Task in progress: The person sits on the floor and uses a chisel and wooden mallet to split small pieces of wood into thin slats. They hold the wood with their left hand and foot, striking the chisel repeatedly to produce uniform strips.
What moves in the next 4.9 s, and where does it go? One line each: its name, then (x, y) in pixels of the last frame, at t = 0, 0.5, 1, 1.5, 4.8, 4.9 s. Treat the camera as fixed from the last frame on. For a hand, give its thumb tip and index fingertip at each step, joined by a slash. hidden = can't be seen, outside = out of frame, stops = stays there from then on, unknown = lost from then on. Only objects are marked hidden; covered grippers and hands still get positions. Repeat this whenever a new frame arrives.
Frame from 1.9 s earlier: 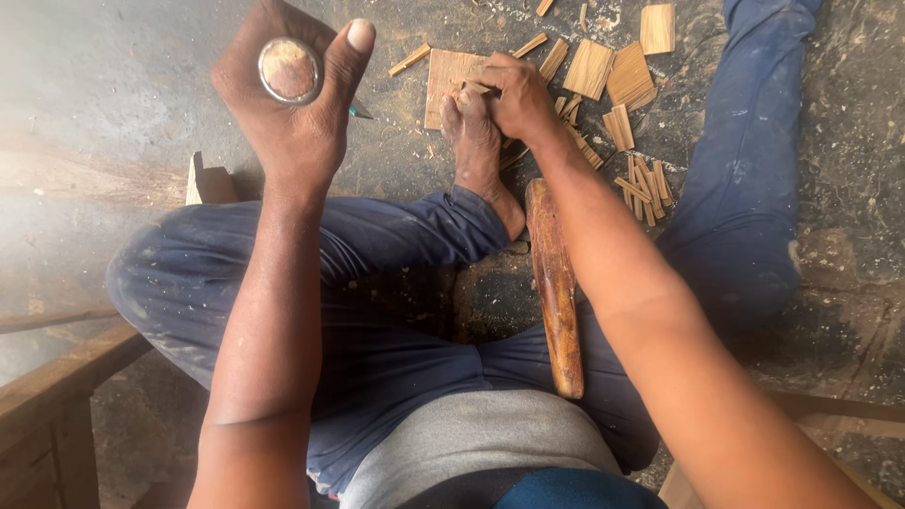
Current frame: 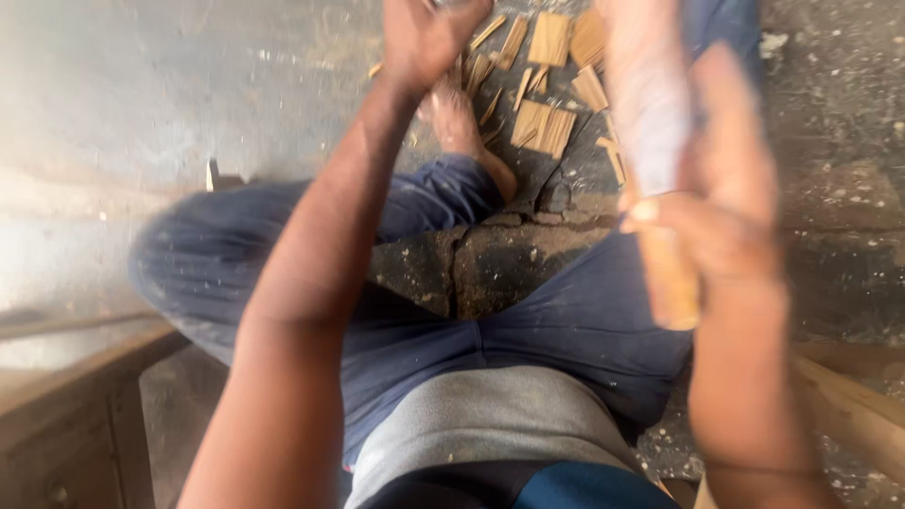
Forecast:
chisel with metal-ringed handle: (444, 4) (439, 19) outside (221, 40) (502, 22) (504, 21)
wooden club mallet: (656, 163) (541, 81) (554, 229) (501, 205) (526, 176) (530, 170)
small wood piece: hidden hidden (440, 58) (438, 79) hidden hidden
left hand: (490, 8)/outside (478, 31)/(462, 8) outside outside (527, 16)/(520, 16) (527, 22)/(518, 20)
right hand: (637, 209)/(699, 71) (526, 158)/(561, 38) (547, 265)/(577, 215) (451, 86)/(444, 75) (542, 231)/(558, 156) (550, 223)/(569, 145)

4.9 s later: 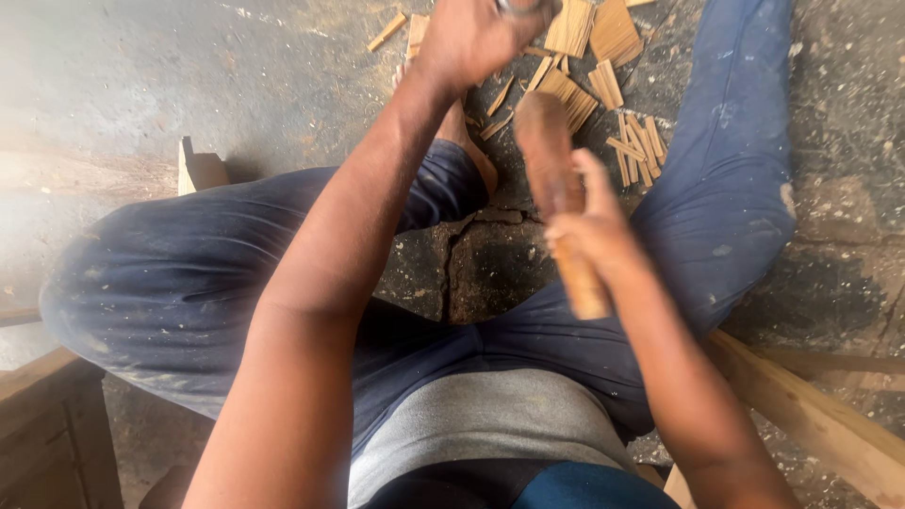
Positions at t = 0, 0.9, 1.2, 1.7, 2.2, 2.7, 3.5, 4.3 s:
chisel with metal-ringed handle: (520, 9) (483, 21) (450, 13) outside (221, 19) (229, 9) (245, 25) (269, 53)
wooden club mallet: (560, 202) (761, 166) (584, 130) (542, 247) (534, 239) stops
small wood piece: hidden hidden hidden (446, 36) (438, 30) (449, 24) (437, 43) (441, 61)
left hand: (547, 13)/(534, 8) (516, 33)/(497, 20) (480, 1)/(463, 6) outside outside outside outside outside/(294, 26)
right hand: (554, 231)/(577, 147) (602, 171)/(656, 106) (562, 211)/(605, 141) (523, 232)/(555, 223) (443, 51)/(461, 31) (453, 53)/(454, 41) (441, 74)/(442, 57) (436, 81)/(442, 48)

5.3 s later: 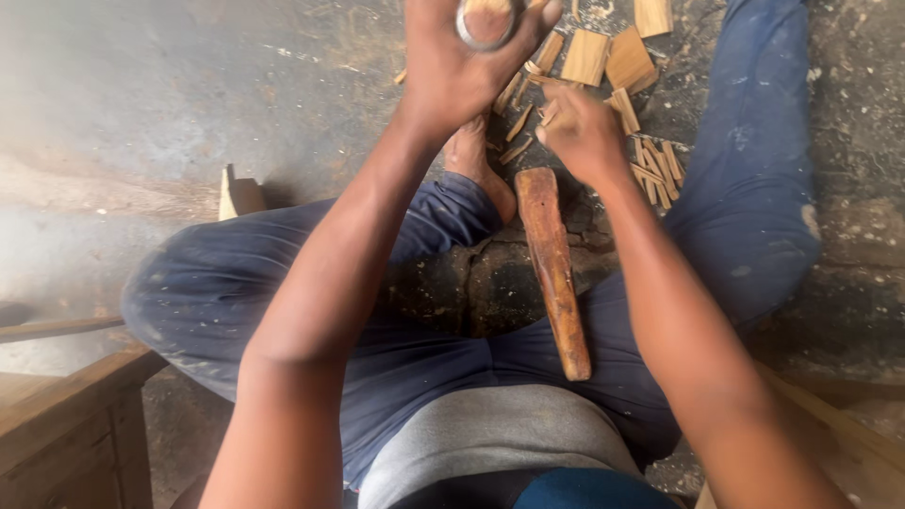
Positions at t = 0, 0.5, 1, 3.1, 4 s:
chisel with metal-ringed handle: hidden (525, 32) hidden hidden (283, 76)
wooden club mallet: (553, 271) (562, 274) (647, 162) (572, 268) (554, 264)
right hand: (539, 137)/(543, 100) (534, 282)/(562, 208) (595, 163)/(664, 5) (534, 270)/(536, 220) (476, 91)/(473, 72)

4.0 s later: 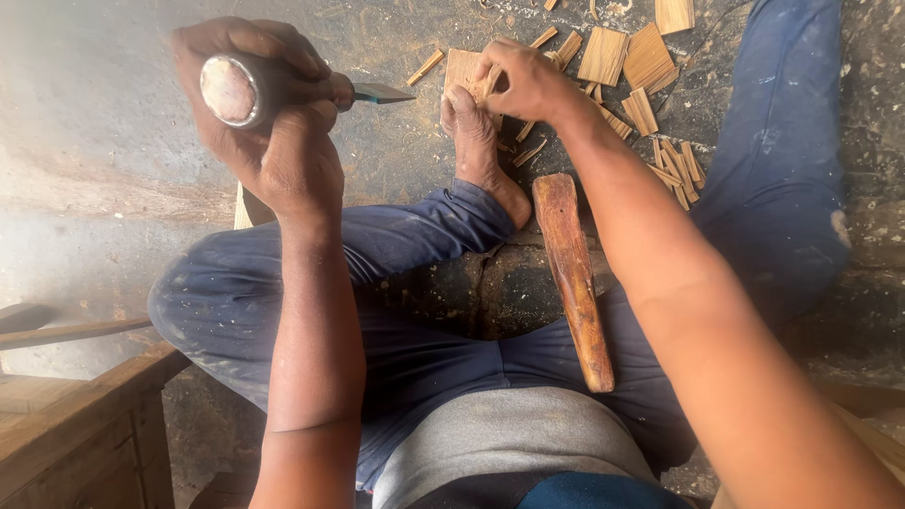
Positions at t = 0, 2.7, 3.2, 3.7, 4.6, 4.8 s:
chisel with metal-ringed handle: (297, 91) hidden hidden hidden outside (471, 68)
wooden club mallet: (573, 281) (579, 284) (577, 285) (586, 279) (853, 200) (614, 166)
left hand: (316, 104)/(266, 44) (518, 23)/(513, 32) (534, 36)/(529, 38) unknown
right hand: (489, 92)/(487, 73) (558, 294)/(572, 218) (559, 295)/(569, 217) (568, 282)/(585, 213) (650, 146)/(722, 21) (610, 194)/(656, 86)

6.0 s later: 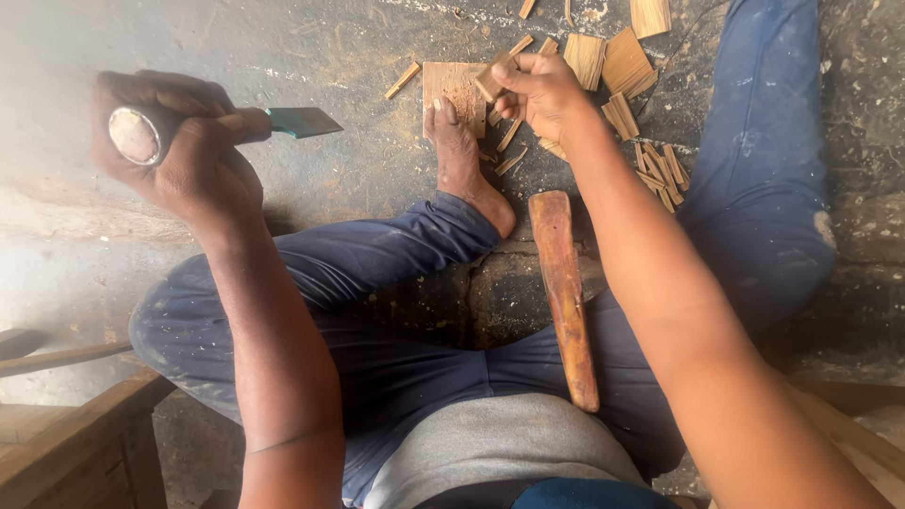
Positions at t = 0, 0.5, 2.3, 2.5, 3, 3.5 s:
chisel with metal-ringed handle: (219, 129) (233, 138) hidden (475, 51) (394, 52) (184, 98)
wooden club mallet: (564, 298) (564, 298) (741, 366) (733, 499) (610, 293) (516, 304)
small wood piece: (495, 76) (471, 97) hidden hidden (451, 101) (451, 101)
left hand: (211, 122)/(180, 111) (229, 126)/(199, 112) (521, 60)/(515, 59) (510, 61)/(502, 52) (424, 45)/(390, 12) (208, 85)/(169, 51)
right hand: (496, 68)/(495, 72) (471, 96)/(474, 94) (705, 294)/(768, 159) (635, 248)/(839, 134) (589, 280)/(625, 202) (480, 45)/(480, 37)

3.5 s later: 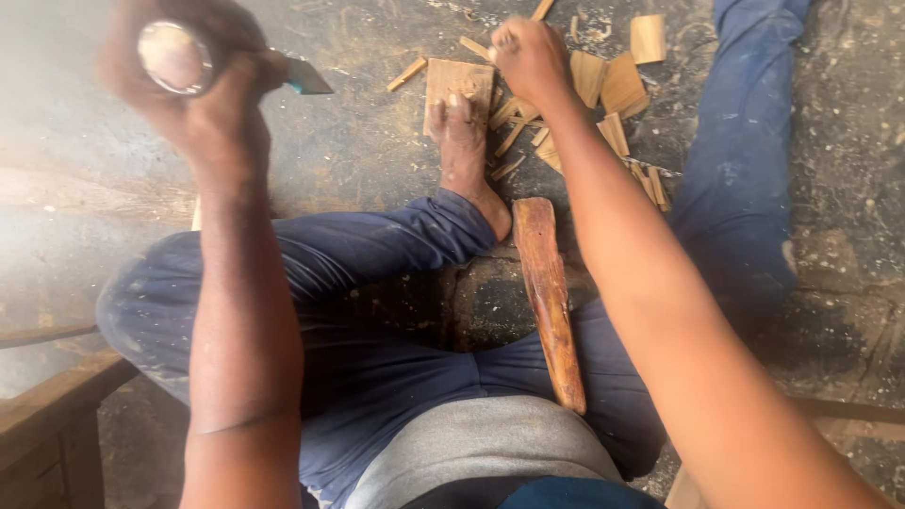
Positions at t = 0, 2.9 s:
chisel with metal-ringed handle: (226, 64) (516, 39)
wooden club mallet: (549, 303) (755, 168)
left hand: (251, 53)/(220, 11) (539, 49)/(524, 36)
right hand: (497, 48)/(497, 39) (658, 184)/(768, 54)

